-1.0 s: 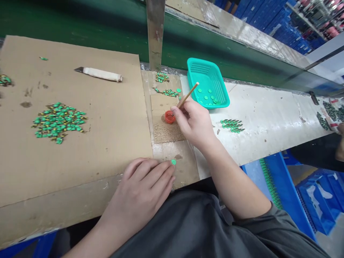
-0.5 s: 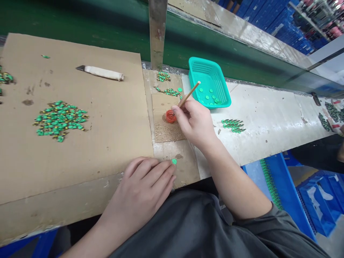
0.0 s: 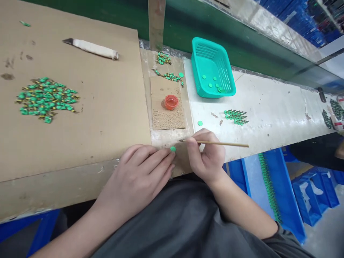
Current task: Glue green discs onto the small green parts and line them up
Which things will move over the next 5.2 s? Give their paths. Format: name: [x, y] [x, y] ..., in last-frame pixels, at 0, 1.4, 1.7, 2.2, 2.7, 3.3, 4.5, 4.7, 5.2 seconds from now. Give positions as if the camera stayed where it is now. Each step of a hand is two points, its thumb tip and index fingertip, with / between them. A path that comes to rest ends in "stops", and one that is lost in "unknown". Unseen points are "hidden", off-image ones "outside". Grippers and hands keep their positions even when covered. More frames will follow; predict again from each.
wooden glue applicator stick: [214, 143] [203, 152] [214, 144] [189, 71] [185, 71] [213, 145] [201, 146] [211, 143] [222, 147]
right hand: [188, 137]/[189, 147] [180, 149]/[182, 159] [188, 141]/[189, 147] [171, 80]/[183, 98] [168, 80]/[180, 97] [188, 144]/[188, 153] [179, 148]/[181, 156] [189, 145]/[188, 150] [203, 147]/[199, 147]

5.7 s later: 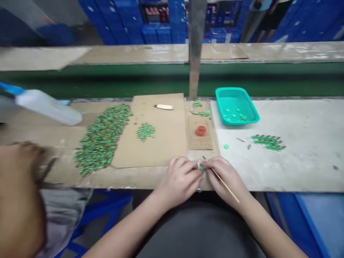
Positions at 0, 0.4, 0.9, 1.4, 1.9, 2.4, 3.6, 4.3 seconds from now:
wooden glue applicator stick: [221, 179] [223, 183] [225, 181] [225, 181] [237, 166] [246, 174] [231, 156] [232, 159]
small green and gold part: hidden hidden hidden hidden [193, 162] [211, 171] [205, 163] [206, 164]
left hand: [197, 176]/[200, 173] [185, 173]/[187, 169] [121, 134]/[116, 128] [117, 126]/[112, 122] [193, 164]/[189, 162] [207, 174]/[208, 172] [203, 162]/[202, 163] [206, 166]/[206, 166]
right hand: [207, 168]/[201, 168] [208, 170]/[203, 171] [210, 169]/[205, 169] [210, 168]/[206, 170] [209, 165]/[209, 167] [212, 176]/[220, 172] [221, 162]/[218, 168] [221, 164]/[218, 169]

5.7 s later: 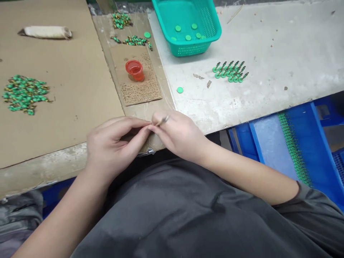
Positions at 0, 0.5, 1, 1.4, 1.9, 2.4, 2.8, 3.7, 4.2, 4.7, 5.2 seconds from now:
wooden glue applicator stick: [162, 121] [176, 101] [165, 102] [157, 111] [201, 105] [198, 114] [194, 114] [260, 128] [263, 109] [266, 120] [200, 99]
green disc: hidden [155, 125] [154, 129] [154, 128] [154, 127] [150, 138] [152, 133] hidden hidden hidden hidden
green disc: [180, 90] [180, 90] [180, 90] [180, 90] [180, 90] [180, 90] [180, 90] hidden hidden hidden [142, 126]
small green and gold part: hidden [152, 125] [152, 127] [152, 127] [151, 126] [141, 126] [144, 120] hidden hidden hidden hidden
left hand: [148, 127]/[150, 128] [151, 128]/[152, 126] [151, 126]/[150, 127] [151, 126]/[150, 129] [148, 130]/[153, 125] [139, 113]/[145, 128] [138, 106]/[148, 127] [229, 68]/[225, 72] [181, 77]/[178, 81] [144, 124]/[149, 123] [138, 129]/[140, 128]
right hand: [150, 125]/[149, 132] [156, 120]/[160, 126] [149, 120]/[154, 129] [146, 125]/[150, 131] [169, 117]/[171, 126] [170, 121]/[168, 129] [168, 121]/[167, 129] [241, 126]/[235, 131] [263, 114]/[243, 119] [252, 155]/[244, 120] [178, 100]/[192, 107]

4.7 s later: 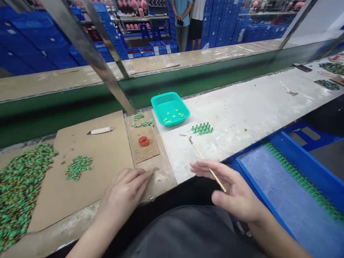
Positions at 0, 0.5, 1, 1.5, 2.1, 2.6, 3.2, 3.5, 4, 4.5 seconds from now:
wooden glue applicator stick: [207, 165] [177, 158] [159, 141] [146, 129] [142, 129] [142, 130] [160, 166] [159, 171] stops
left hand: [150, 175]/[153, 173] [146, 179]/[147, 178] [144, 186]/[149, 181] [144, 185]/[148, 180] [143, 188]/[152, 181] [143, 188]/[151, 181] [146, 188]/[151, 179] [147, 189]/[152, 180] [148, 189]/[151, 182] [146, 189]/[153, 184]
right hand: [205, 187]/[197, 166] [165, 161]/[176, 161] [148, 143]/[154, 145] [136, 135]/[145, 140] [132, 136]/[143, 142] [134, 137]/[143, 141] [147, 169]/[148, 172] [146, 173]/[147, 179] stops

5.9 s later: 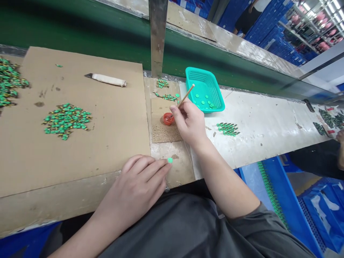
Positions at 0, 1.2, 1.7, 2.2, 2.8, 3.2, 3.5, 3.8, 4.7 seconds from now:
wooden glue applicator stick: [183, 100] [193, 153] [201, 151] [201, 169] [189, 179] [195, 178] [199, 182] [194, 186] [207, 192]
small green and gold part: hidden hidden hidden hidden hidden hidden hidden [134, 175] [182, 189]
left hand: [162, 174]/[172, 168] [166, 175]/[173, 168] [165, 175]/[172, 167] [165, 174]/[174, 169] [108, 169]/[112, 160] outside outside [118, 179]/[119, 180] [183, 187]/[182, 185]
right hand: [170, 106]/[179, 119] [176, 158]/[179, 165] [183, 154]/[183, 158] [186, 160]/[178, 161] [174, 172]/[173, 174] [177, 171]/[176, 174] [179, 172]/[177, 175] [169, 180]/[164, 181] [186, 187]/[184, 191]

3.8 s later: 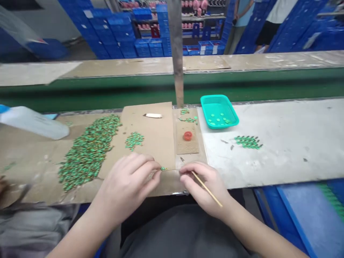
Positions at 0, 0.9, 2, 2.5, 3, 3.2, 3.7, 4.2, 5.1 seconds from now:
wooden glue applicator stick: [202, 183] [217, 194] [215, 157] [215, 163] [217, 161] [211, 160] [207, 161] [202, 164] [205, 158]
small green and gold part: [163, 169] [194, 185] [196, 166] [197, 167] [197, 169] [197, 170] hidden hidden [196, 170]
left hand: [155, 169]/[156, 171] [192, 182]/[194, 183] [193, 167]/[196, 167] [195, 169]/[196, 171] [196, 168]/[195, 170] stops
right hand: [184, 176]/[180, 176] [197, 185]/[197, 189] [209, 163]/[208, 167] [208, 167]/[206, 170] [203, 167]/[206, 172] [196, 168]/[198, 169] [195, 168]/[194, 167] [198, 167]/[194, 169] [195, 167]/[195, 173]

